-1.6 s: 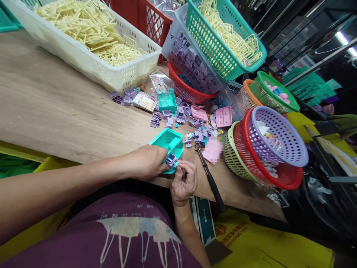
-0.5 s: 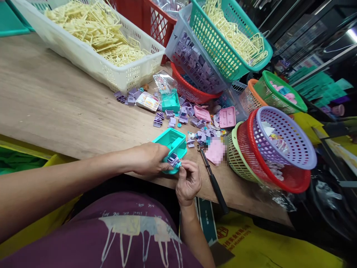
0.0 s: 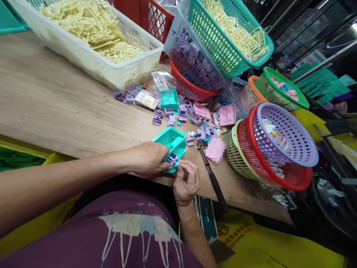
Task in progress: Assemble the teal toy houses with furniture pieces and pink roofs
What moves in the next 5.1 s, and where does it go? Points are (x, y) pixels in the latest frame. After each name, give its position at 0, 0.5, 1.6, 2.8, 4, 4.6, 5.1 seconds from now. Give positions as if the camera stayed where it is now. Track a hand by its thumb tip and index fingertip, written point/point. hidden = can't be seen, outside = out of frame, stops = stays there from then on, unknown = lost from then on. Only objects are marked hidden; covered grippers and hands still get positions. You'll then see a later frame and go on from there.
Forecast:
teal toy house: (170, 147) (170, 147) (163, 141) (158, 132) (156, 132) (159, 133) (155, 129)
purple window piece: (173, 159) (173, 158) (163, 147) (161, 142) (157, 141) (160, 143) (157, 136)
tiny teal pin: (178, 164) (178, 162) (184, 149) (184, 154) (162, 147) (164, 147) (160, 140)
left hand: (171, 166)/(159, 165) (173, 164)/(161, 164) (165, 158)/(155, 158) (160, 148)/(149, 148) (160, 149)/(144, 149) (161, 150)/(149, 150) (160, 144)/(145, 143)
right hand: (181, 168)/(178, 164) (181, 166)/(180, 163) (186, 152)/(185, 151) (184, 154)/(185, 157) (167, 149)/(164, 148) (168, 151)/(165, 147) (165, 142)/(160, 138)

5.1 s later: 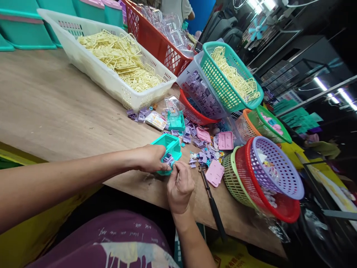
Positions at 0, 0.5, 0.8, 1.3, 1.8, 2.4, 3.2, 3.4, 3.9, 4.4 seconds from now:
teal toy house: (167, 153) (162, 148) (162, 147) (162, 148) (168, 162) (167, 155) (166, 156) (165, 155) (164, 158) (165, 160)
purple window piece: (168, 159) (165, 152) (165, 152) (166, 152) (162, 176) (159, 168) (160, 169) (158, 168) (158, 170) (156, 171)
tiny teal pin: (172, 165) (168, 155) (168, 154) hidden hidden hidden hidden hidden hidden hidden
flat pink roof panel: (215, 173) (215, 173) (215, 173) (215, 173) (215, 173) (215, 173) (194, 176) (188, 177) (184, 177) (187, 195)
left hand: (171, 168)/(156, 166) (168, 163)/(154, 156) (168, 162)/(153, 157) (167, 164)/(153, 160) (162, 188)/(155, 174) (165, 179)/(162, 165) (164, 176)/(164, 164) (161, 176)/(161, 164) (160, 152)/(168, 154) (177, 145)/(179, 146)
right hand: (176, 167)/(173, 164) (172, 158)/(168, 158) (172, 158)/(167, 156) (171, 159)/(166, 155) (161, 185)/(164, 162) unknown

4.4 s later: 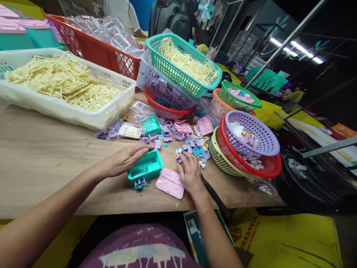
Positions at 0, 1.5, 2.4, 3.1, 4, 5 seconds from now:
teal toy house: (145, 168) (149, 170) hidden (149, 163) (146, 164) (144, 159)
purple window piece: (139, 182) (138, 184) hidden (141, 155) (139, 158) hidden
black-handled hammer: (211, 191) (211, 191) (200, 176) (182, 174) (196, 180) (214, 184)
left hand: (149, 151)/(156, 149) (145, 131)/(154, 132) unknown
right hand: (178, 165)/(178, 156) (154, 179)/(159, 149) (194, 175)/(200, 165) (185, 188)/(180, 187) (198, 187)/(195, 184) (202, 161)/(198, 157)

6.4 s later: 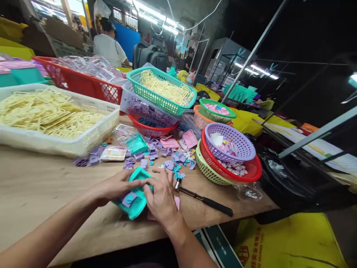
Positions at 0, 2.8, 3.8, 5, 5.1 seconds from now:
teal toy house: (134, 193) (144, 187) (133, 197) stops
purple window piece: (129, 199) (137, 186) (123, 210) (126, 210) (126, 211)
left hand: (149, 181)/(147, 182) (156, 177)/(148, 177) (142, 198)/(137, 193) (144, 195)/(136, 193) (144, 195)/(135, 194)
right hand: (145, 185)/(143, 183) (188, 153)/(186, 150) (162, 189)/(161, 188) (153, 186)/(151, 189) (152, 186)/(151, 188)

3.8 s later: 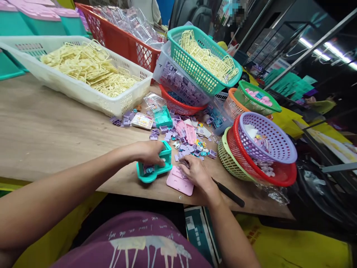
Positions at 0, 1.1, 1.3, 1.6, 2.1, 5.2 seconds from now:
teal toy house: (155, 163) (156, 164) (156, 164) (157, 164) (157, 164) (149, 155)
left hand: (165, 166)/(160, 160) (167, 164)/(159, 160) (167, 164)/(158, 161) (167, 165)/(159, 161) (167, 165)/(159, 161) (113, 88)/(111, 88)
right hand: (181, 164)/(180, 163) (176, 159)/(173, 161) stops

